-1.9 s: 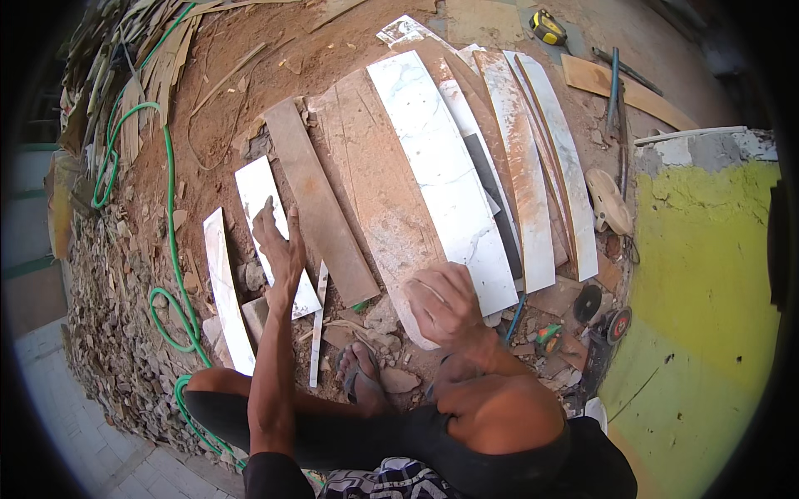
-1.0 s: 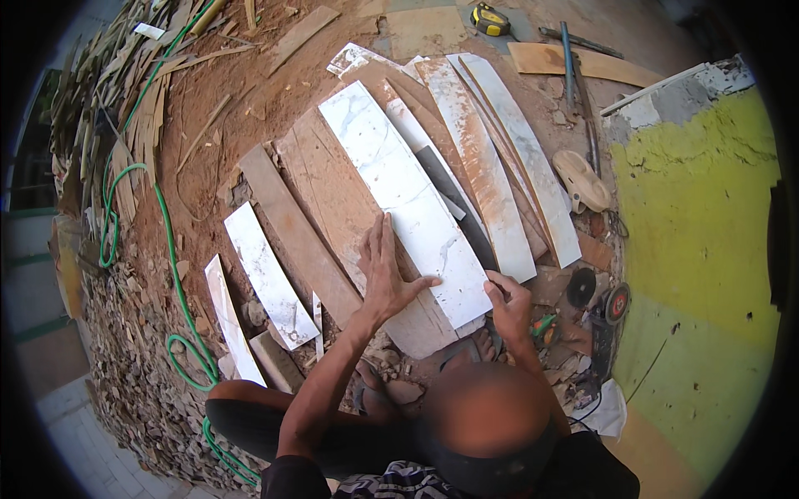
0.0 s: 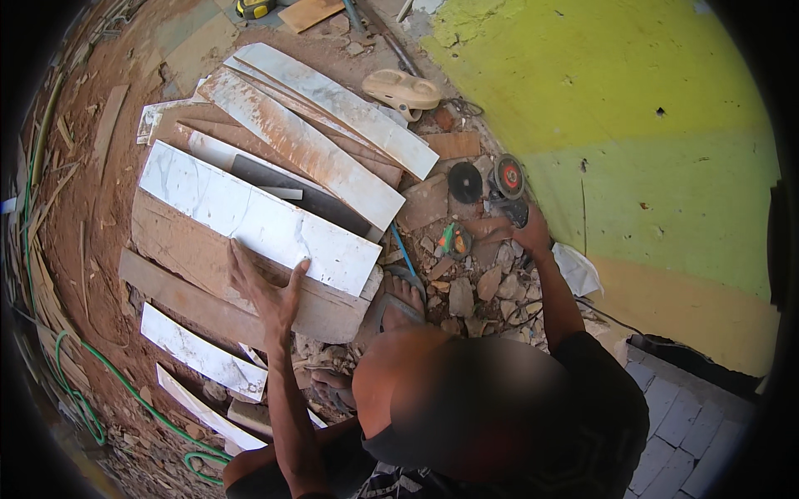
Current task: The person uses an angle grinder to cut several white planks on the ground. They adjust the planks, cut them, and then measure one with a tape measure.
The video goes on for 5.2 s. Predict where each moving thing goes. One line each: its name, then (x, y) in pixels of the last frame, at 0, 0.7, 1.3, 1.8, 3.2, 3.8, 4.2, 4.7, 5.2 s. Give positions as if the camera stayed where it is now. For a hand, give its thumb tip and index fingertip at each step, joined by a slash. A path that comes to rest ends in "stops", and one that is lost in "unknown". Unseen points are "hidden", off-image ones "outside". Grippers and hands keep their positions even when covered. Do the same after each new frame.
black angle grinder: (514, 206) (474, 163) (232, 149) (205, 154) (162, 176) stops
left hand: (306, 264)/(233, 242) (307, 260)/(261, 253) (313, 218)/(322, 218) (277, 218)/(292, 221) (365, 293)/(267, 250) unknown
right hand: (510, 225)/(526, 201) (487, 213)/(489, 190) (240, 190)/(247, 177) (217, 190)/(223, 176) (176, 192)/(179, 183) stops

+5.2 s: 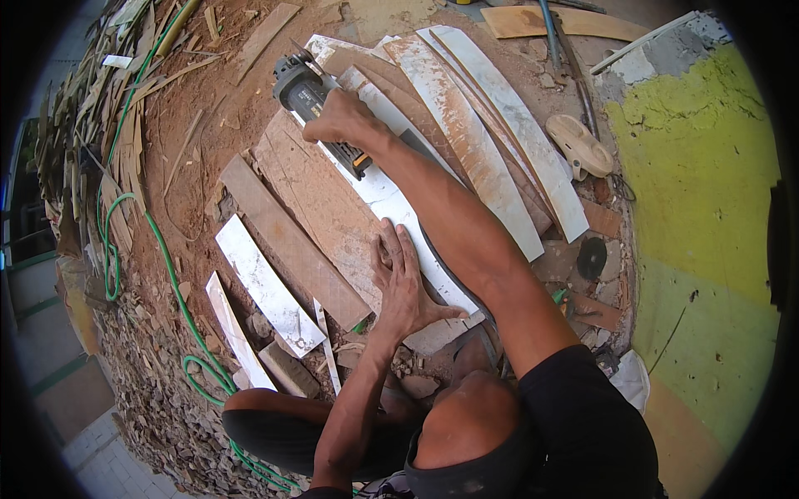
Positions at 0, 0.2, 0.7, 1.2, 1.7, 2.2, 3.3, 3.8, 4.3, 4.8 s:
black angle grinder: (317, 112) (319, 111) (319, 111) (319, 112) (319, 113) (322, 115) (325, 118) (327, 120) stops
right hand: (323, 134)/(328, 121) (323, 133)/(332, 123) (321, 134)/(332, 124) (324, 137)/(330, 122) (324, 135)/(333, 127) (327, 137)/(335, 124) (327, 141)/(340, 130) (328, 144)/(342, 131) stops

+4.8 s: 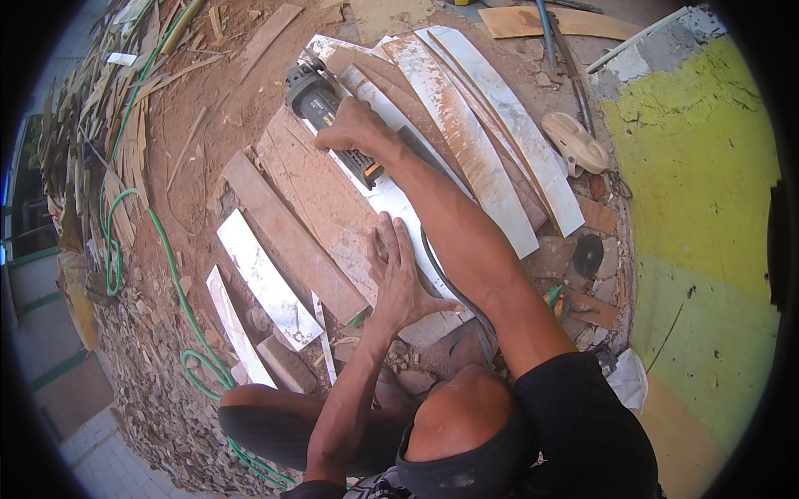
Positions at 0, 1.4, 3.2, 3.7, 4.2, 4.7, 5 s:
black angle grinder: (328, 122) (333, 126) (338, 137) (340, 134) (342, 135) stops
right hand: (330, 144)/(344, 129) (335, 149)/(350, 135) (343, 162)/(352, 146) (346, 161)/(355, 145) (347, 162)/(358, 146) (351, 165)/(360, 150) (350, 166)/(362, 151)

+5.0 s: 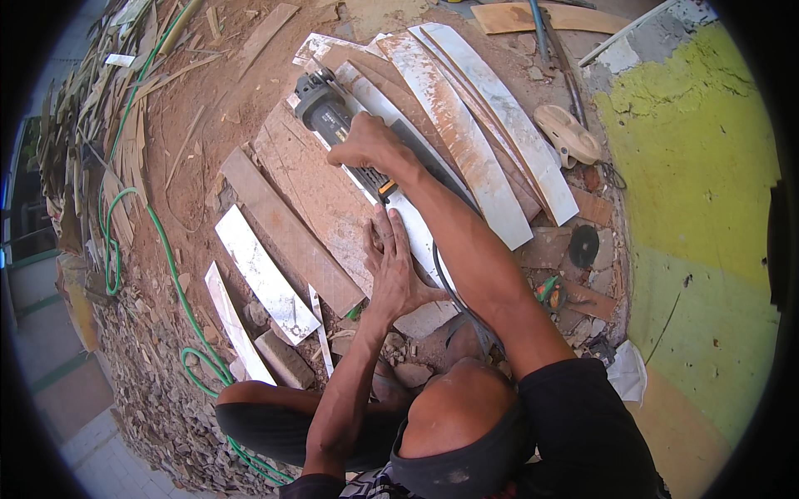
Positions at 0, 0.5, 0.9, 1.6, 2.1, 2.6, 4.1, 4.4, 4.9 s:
black angle grinder: (341, 132) (343, 132) (345, 134) (348, 138) (350, 140) (354, 141) (358, 149) stops
right hand: (346, 159)/(359, 144) (349, 161)/(359, 146) (352, 162)/(361, 150) (351, 167)/(366, 156) (358, 167)/(367, 155) (356, 169)/(370, 158) (367, 178)/(377, 168) stops

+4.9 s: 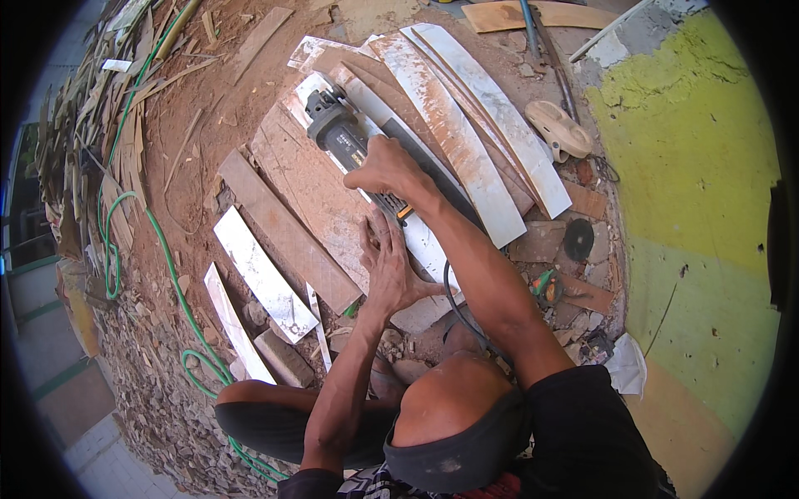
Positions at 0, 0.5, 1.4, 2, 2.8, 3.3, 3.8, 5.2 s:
black angle grinder: (355, 151) (357, 152) (358, 155) (362, 158) (362, 160) (365, 162) (365, 164) (373, 172)
right hand: (365, 179)/(375, 169) (367, 182)/(377, 172) (366, 185)/(380, 174) (368, 187)/(383, 176) (372, 189)/(384, 178) (373, 192)/(386, 180) (378, 194)/(387, 183) (381, 202)/(394, 189)

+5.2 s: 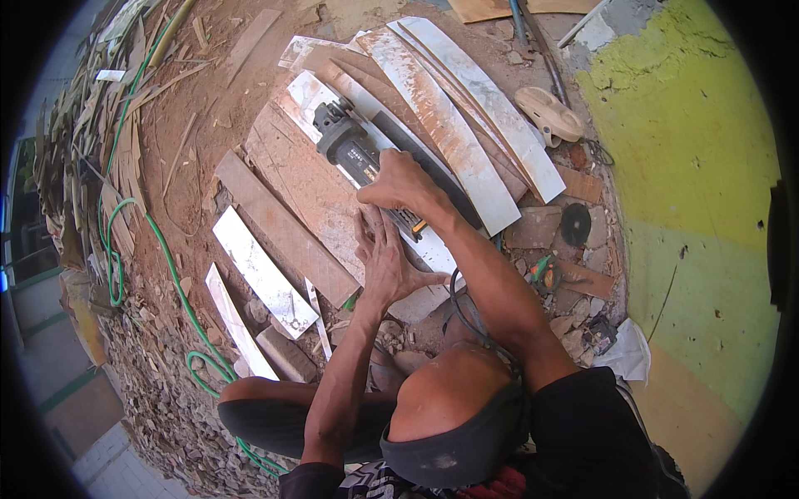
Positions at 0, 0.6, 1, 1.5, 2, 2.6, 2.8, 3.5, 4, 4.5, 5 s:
black angle grinder: (365, 165) (364, 166) (369, 168) (370, 171) (373, 173) (375, 175) (376, 176) (380, 180) stops
right hand: (373, 194)/(386, 181) (374, 193)/(387, 181) (379, 196)/(392, 184) (379, 199)/(393, 187) (385, 202)/(395, 191) (386, 205)/(397, 193) (386, 206)/(398, 193) (381, 207)/(401, 194) (378, 205)/(402, 195) (389, 211)/(403, 200) (376, 208)/(404, 199)

